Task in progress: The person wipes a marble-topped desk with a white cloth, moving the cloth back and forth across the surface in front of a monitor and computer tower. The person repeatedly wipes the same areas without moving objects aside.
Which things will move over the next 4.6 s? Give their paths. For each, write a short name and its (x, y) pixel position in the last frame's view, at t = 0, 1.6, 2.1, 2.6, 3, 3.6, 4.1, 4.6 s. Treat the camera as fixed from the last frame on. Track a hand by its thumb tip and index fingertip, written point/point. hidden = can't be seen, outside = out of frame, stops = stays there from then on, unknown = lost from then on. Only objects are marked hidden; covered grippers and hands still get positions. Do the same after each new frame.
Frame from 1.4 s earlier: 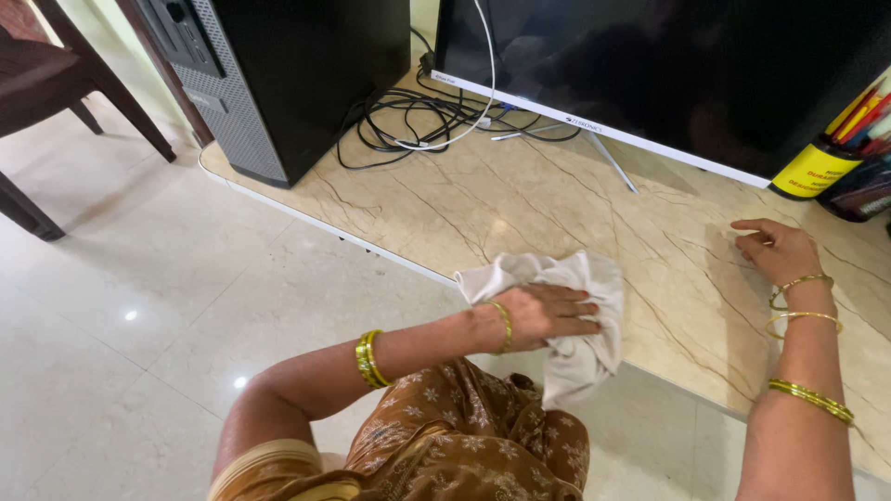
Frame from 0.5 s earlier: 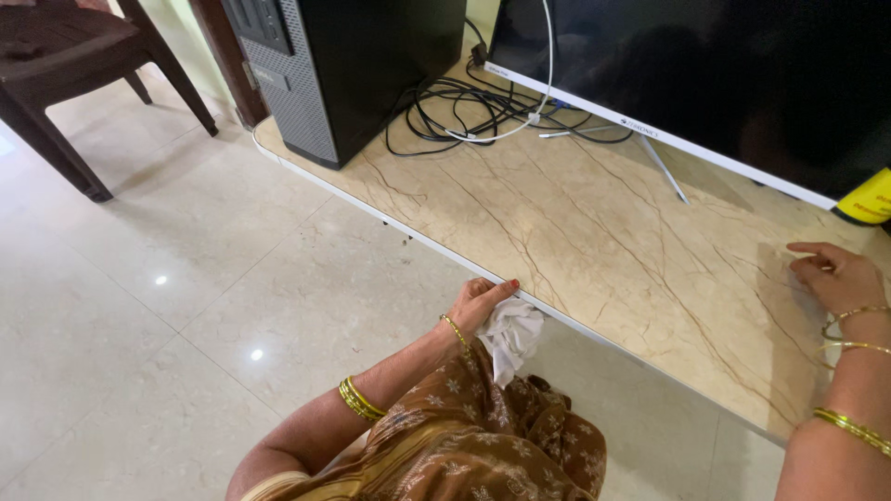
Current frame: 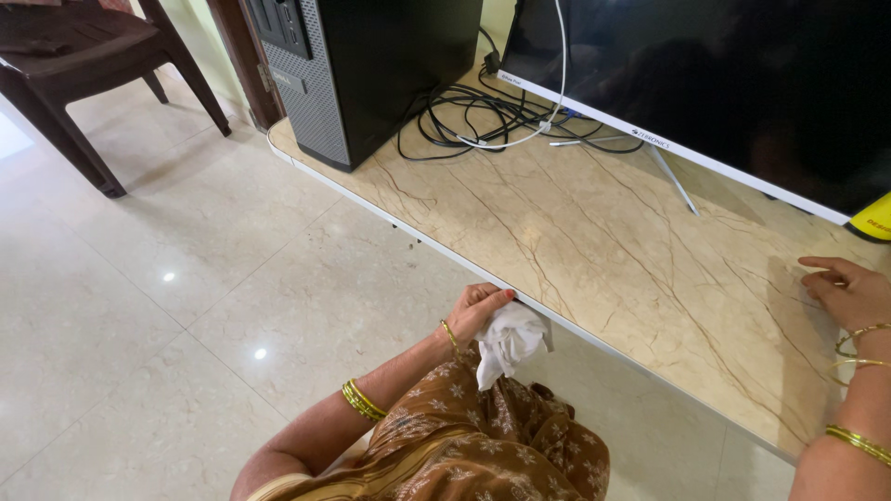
white cloth: (511, 341) (449, 284) (310, 161) (433, 250) (603, 345) (651, 367) (666, 371) (687, 379)
left hand: (511, 292)/(509, 310) (456, 248)/(460, 255) (291, 140)/(268, 128) (428, 234)/(417, 199) (617, 358)/(635, 318) (657, 375)/(684, 353) (710, 359)/(709, 329) (717, 362)/(722, 335)

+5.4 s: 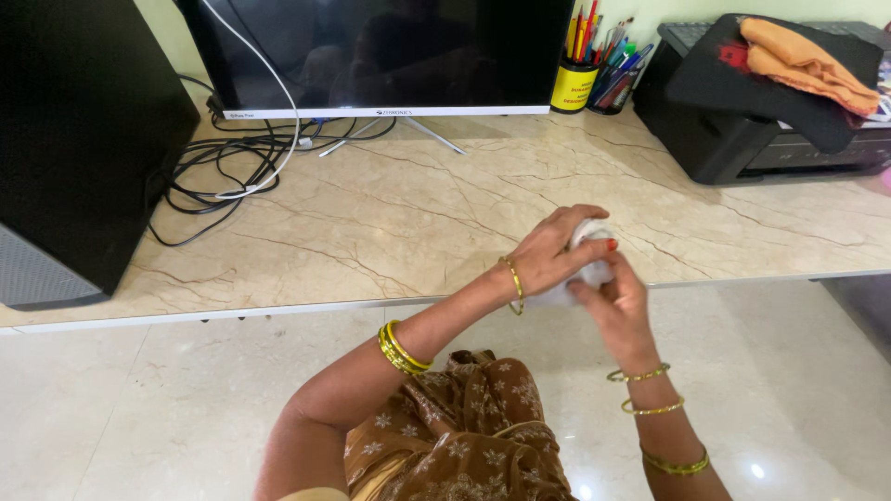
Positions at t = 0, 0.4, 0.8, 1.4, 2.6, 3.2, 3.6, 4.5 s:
white cloth: (585, 262) (561, 242) (510, 226) (483, 215) (618, 276) (551, 289) (558, 228) (468, 147)
left hand: (612, 244)/(608, 212) (466, 221)/(450, 185) (462, 227)/(448, 193) (460, 229)/(448, 195) (463, 227)/(450, 193) (464, 226)/(452, 192) (464, 227)/(451, 192) (466, 233)/(451, 198)
right hand: (570, 286)/(581, 242) (564, 248)/(574, 207) (513, 237)/(514, 207) (496, 227)/(488, 188) (633, 281)/(641, 252) (561, 296)/(575, 259) (562, 243)/(563, 194) (483, 158)/(482, 140)

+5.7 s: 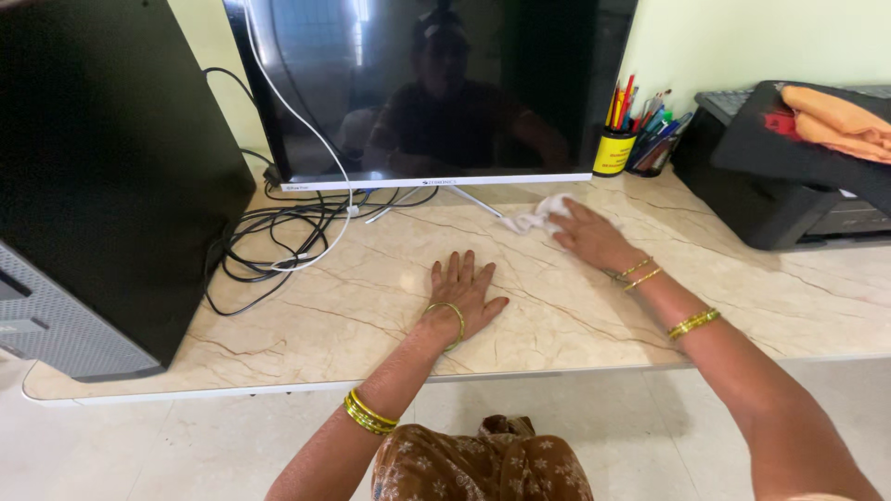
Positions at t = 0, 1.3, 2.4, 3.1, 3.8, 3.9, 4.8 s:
white cloth: (543, 214) outside (506, 302) (450, 281) (364, 325) (340, 327) (447, 323)
left hand: (505, 300)/(489, 264) (496, 298)/(483, 261) (508, 297)/(496, 240) (464, 281)/(441, 249) (380, 325)/(355, 293) (351, 323)/(320, 296) (457, 320)/(434, 285)
right hand: (558, 237)/(551, 217) outside (500, 252)/(480, 238) (512, 247)/(496, 236) stops

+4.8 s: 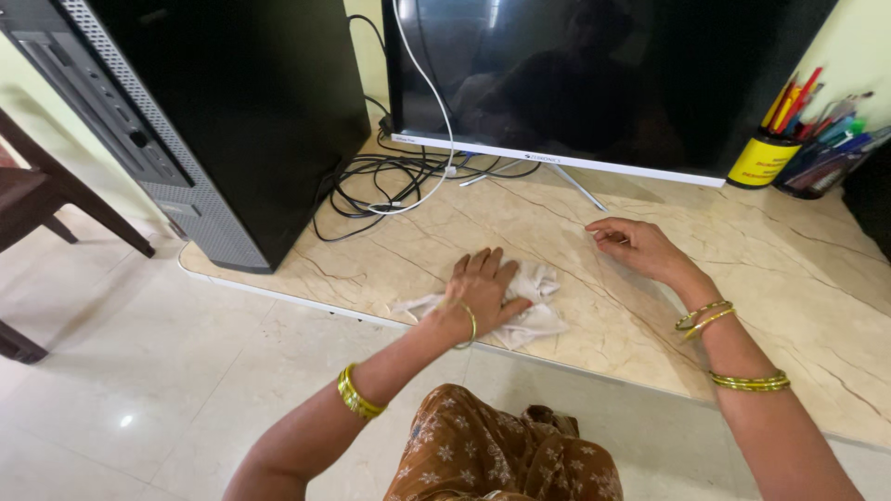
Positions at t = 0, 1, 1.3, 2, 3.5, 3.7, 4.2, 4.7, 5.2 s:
white cloth: (515, 303) (578, 265) (563, 255) (505, 228) (602, 241) (638, 220) (569, 181) (587, 189) (673, 233)
left hand: (526, 303)/(512, 263) (522, 230)/(523, 213) (518, 216)/(517, 209) (499, 174)/(490, 187) (529, 213)/(513, 199) (537, 218)/(520, 204) (561, 234)/(545, 209) stops
right hand: (600, 245)/(590, 233) (586, 265)/(587, 239) (576, 269)/(580, 236) (499, 217)/(500, 183) (614, 235)/(629, 214) (654, 223)/(685, 196) (588, 185)/(582, 165) (600, 188)/(603, 181) (662, 247)/(672, 232)

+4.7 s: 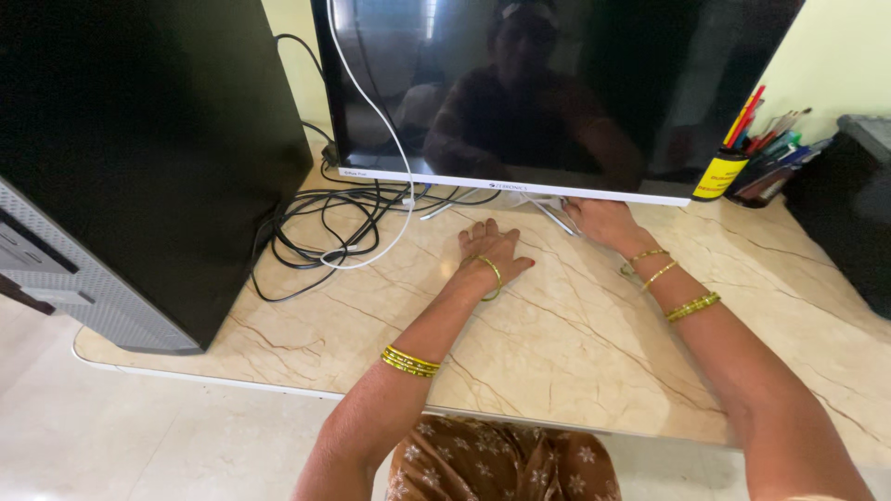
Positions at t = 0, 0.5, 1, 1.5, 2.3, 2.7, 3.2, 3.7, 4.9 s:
white cloth: (554, 207) (651, 258) (671, 250) (672, 206) (785, 265) (584, 309) (527, 261) (464, 326) (519, 363)
left hand: (532, 263)/(514, 235) (532, 268)/(519, 238) (531, 271)/(521, 242) (528, 270)/(520, 243) (530, 267)/(519, 243) (580, 268)/(580, 232) (528, 251)/(519, 237) (468, 330)/(438, 298) (521, 370)/(502, 321)
right hand: (568, 207)/(569, 199) (642, 274)/(649, 257) (666, 268)/(671, 247) (674, 220)/(677, 201) (778, 280)/(783, 274) (610, 336)/(595, 304) (607, 275)/(587, 272) (575, 274)/(566, 271) (579, 275)/(567, 269)

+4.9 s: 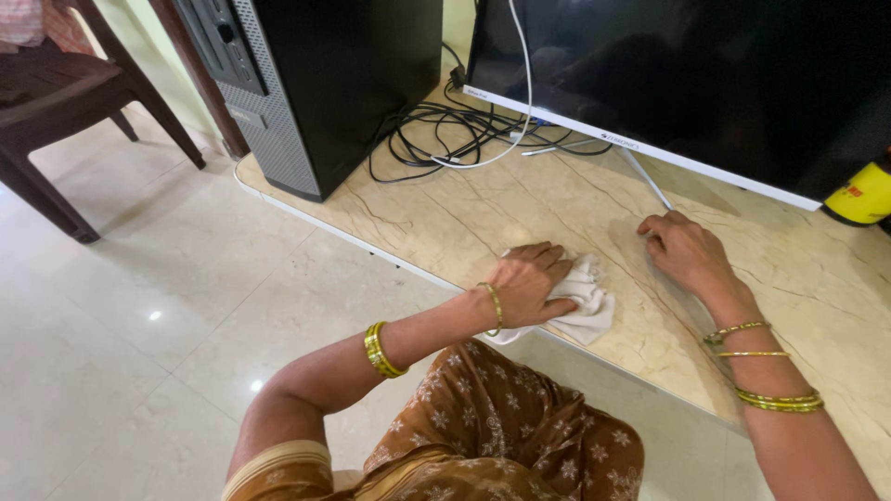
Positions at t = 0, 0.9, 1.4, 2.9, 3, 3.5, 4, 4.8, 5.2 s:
white cloth: (571, 298) (646, 225) (537, 193) (677, 260) (679, 257) (668, 193) (649, 180) (875, 245) (883, 326)
left hand: (571, 303)/(566, 258) (663, 236)/(648, 199) (541, 193)/(521, 161) (659, 224)/(649, 190) (660, 224)/(648, 190) (666, 229)/(649, 197) (662, 227)/(649, 193) stops
right hand: (655, 241)/(644, 235) (692, 234)/(681, 230) (699, 239)/(686, 231) (688, 249)/(690, 231) (697, 239)/(704, 225) (685, 205)/(685, 194) (657, 176)/(665, 164) (885, 271)/outside outside

